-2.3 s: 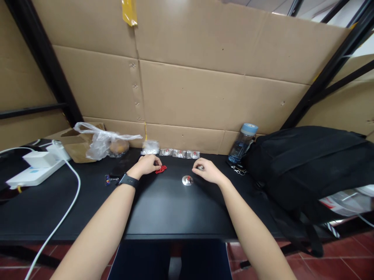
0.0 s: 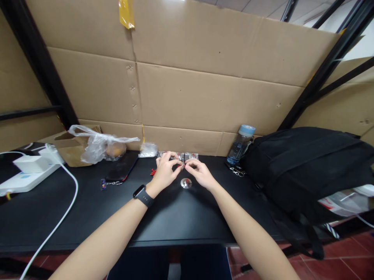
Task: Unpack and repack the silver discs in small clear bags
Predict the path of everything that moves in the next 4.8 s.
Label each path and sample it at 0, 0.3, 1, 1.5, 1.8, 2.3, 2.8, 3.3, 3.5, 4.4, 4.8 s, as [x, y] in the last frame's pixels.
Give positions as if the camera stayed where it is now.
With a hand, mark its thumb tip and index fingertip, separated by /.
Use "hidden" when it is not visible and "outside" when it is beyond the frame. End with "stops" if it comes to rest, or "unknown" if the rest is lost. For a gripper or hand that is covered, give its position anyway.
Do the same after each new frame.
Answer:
silver disc: [185, 164] [182, 169] [180, 176] stops
silver disc: hidden hidden [201, 169] [201, 169] [201, 169] [193, 163] [184, 164] [185, 165] [194, 163] [199, 167] [201, 169]
small red piece: [187, 182] [187, 182] [187, 182] [187, 182] [187, 182] [187, 182] [187, 182] [187, 182] [187, 182] [187, 181] [191, 172]
small red piece: [183, 166] [183, 167] [182, 171] [182, 174] [182, 174] [182, 174] [182, 174] [182, 174] [182, 174] hidden hidden
small red piece: hidden hidden hidden hidden [163, 171] [178, 164] [181, 165] [182, 166] [174, 164] hidden hidden
left hand: [182, 167]/[182, 167] [180, 164]/[184, 161] [180, 173]/[181, 176] [157, 167]/[160, 166] [162, 170]/[163, 170] [176, 163]/[176, 164] [182, 165]/[183, 166] [183, 166]/[183, 167] [174, 164]/[173, 165] [179, 175]/[186, 178] [179, 172]/[178, 176]
right hand: [186, 167]/[186, 169] [186, 168]/[186, 171] [202, 172]/[198, 167] [201, 173]/[198, 169] [202, 173]/[199, 168] [192, 169]/[192, 160] [184, 172]/[185, 161] [185, 173]/[186, 162] [192, 169]/[193, 161] [189, 187]/[187, 180] [189, 184]/[186, 185]

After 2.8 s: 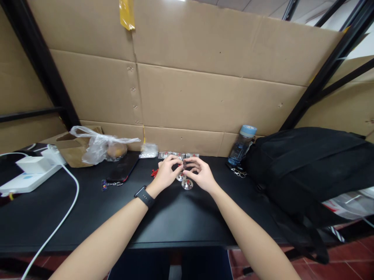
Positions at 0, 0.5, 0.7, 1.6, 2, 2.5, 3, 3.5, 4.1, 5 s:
silver disc: [187, 184] [187, 184] [187, 184] [187, 184] [186, 186] [192, 163] [186, 167] [186, 171] [190, 166] [201, 166]
silver disc: [181, 177] [181, 177] [181, 177] [181, 177] [180, 177] [181, 164] [185, 166] [185, 168] [189, 164] [200, 165]
silver disc: [185, 165] [185, 165] [195, 164] [200, 168] [202, 169] hidden hidden hidden hidden hidden
small red piece: [188, 183] [188, 183] [188, 183] [188, 182] [191, 172] [196, 161] [193, 165] [190, 170] [194, 167] [204, 166]
left hand: [183, 166]/[183, 166] [183, 166]/[183, 167] [174, 164]/[174, 166] [179, 176]/[187, 178] [179, 173]/[178, 176] [180, 166]/[180, 168] [183, 165]/[183, 167] [177, 162]/[178, 163] [147, 154]/[147, 155] [189, 187]/[192, 184]
right hand: [184, 173]/[186, 161] [185, 173]/[186, 163] [193, 170]/[193, 162] [190, 188]/[187, 181] [190, 185]/[187, 186] [193, 164]/[192, 165] [188, 166]/[187, 161] [185, 173]/[185, 162] [190, 171]/[189, 160] [201, 172]/[199, 163]

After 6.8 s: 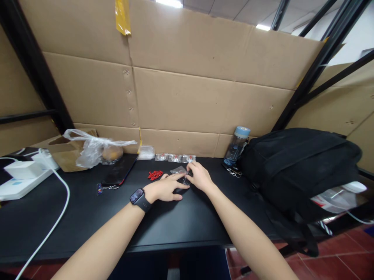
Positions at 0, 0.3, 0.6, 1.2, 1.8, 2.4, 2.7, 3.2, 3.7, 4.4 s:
small clear bag: [181, 174] [179, 175] [180, 174] [183, 175] [181, 176] [181, 171] [181, 174] [181, 174] [181, 172] [186, 166]
left hand: [180, 198]/[189, 188] [177, 196]/[186, 189] [175, 188]/[181, 186] [175, 179]/[179, 174] [176, 179]/[177, 175] [173, 172]/[173, 165] [174, 174]/[177, 173] [173, 175]/[177, 174] [175, 171]/[176, 171] [174, 169]/[177, 167]
right hand: [187, 176]/[187, 171] [186, 174]/[185, 167] [184, 174]/[185, 167] [189, 176]/[185, 169] [185, 177]/[184, 172] [189, 170]/[189, 175] [187, 175]/[187, 173] [184, 177]/[183, 174] [186, 170]/[184, 168] [191, 167]/[192, 161]

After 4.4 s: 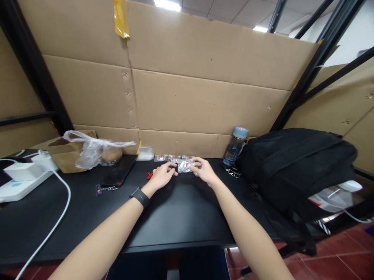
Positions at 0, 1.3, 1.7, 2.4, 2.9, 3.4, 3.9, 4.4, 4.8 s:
silver disc: [185, 166] [198, 159] stops
silver disc: [185, 166] [198, 159] stops
silver disc: hidden [198, 171] [198, 171] [197, 169] [186, 164] [180, 166] stops
small clear bag: [185, 166] [199, 159] stops
small red piece: hidden hidden hidden [157, 168] [176, 165] hidden hidden hidden hidden
left hand: [173, 170]/[176, 167] [152, 169]/[155, 168] [148, 175]/[151, 174] [155, 169]/[158, 168] [175, 165]/[175, 166] [177, 167]/[178, 168] stops
right hand: [190, 167]/[191, 162] [197, 176]/[196, 169] [198, 176]/[195, 170] [197, 172]/[195, 165] [184, 172]/[186, 161] [179, 175]/[182, 163] [178, 176]/[182, 167] stops

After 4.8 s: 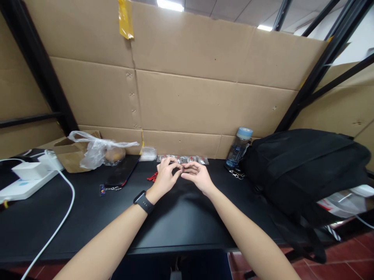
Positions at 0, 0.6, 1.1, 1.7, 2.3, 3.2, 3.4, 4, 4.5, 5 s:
silver disc: [183, 168] [183, 169] [186, 181] [186, 191] stops
silver disc: hidden hidden hidden [201, 172] [201, 172] [182, 167] [182, 167] [184, 168] [182, 174] [179, 174]
small red piece: hidden [184, 168] [188, 180] [187, 190] stops
small red piece: hidden hidden hidden hidden [163, 172] [179, 167] [179, 168] [182, 169] [184, 174] hidden
left hand: [181, 170]/[182, 170] [181, 168]/[183, 166] [165, 165]/[169, 164] [151, 179]/[151, 181] [164, 172]/[163, 173] [180, 168]/[180, 169] [180, 168]/[180, 168] [182, 169]/[182, 171] [184, 176]/[186, 175] [178, 171]/[179, 174]
right hand: [182, 177]/[186, 169] [185, 171]/[186, 173] [188, 177]/[188, 179] [201, 177]/[198, 169] [201, 177]/[199, 171] [181, 174]/[184, 166] [181, 175]/[184, 167] [186, 169]/[185, 172] [186, 171]/[186, 175] [189, 190]/[188, 191]

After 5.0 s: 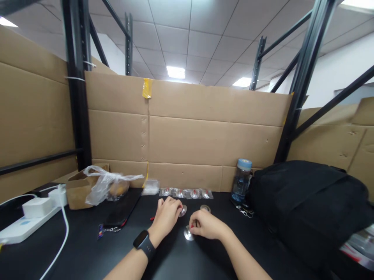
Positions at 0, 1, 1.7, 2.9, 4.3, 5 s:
silver disc: [189, 233] [188, 204] [191, 201] [197, 201] [201, 213] [202, 220]
silver disc: [182, 210] [186, 203] [191, 199] [196, 200] [200, 213] [201, 220]
small clear bag: hidden hidden hidden [152, 186] [186, 213] [189, 215]
small red piece: [191, 229] hidden [195, 204] [200, 204] [205, 213] [205, 219]
left hand: [181, 207]/[182, 210] [185, 203]/[186, 205] [173, 199]/[176, 198] [152, 192]/[153, 193] [189, 236]/[196, 228] [186, 250]/[196, 230]
right hand: [194, 232]/[192, 232] [189, 205]/[190, 205] [190, 210]/[190, 197] [195, 209]/[194, 195] [201, 223]/[201, 215] [202, 234]/[203, 225]

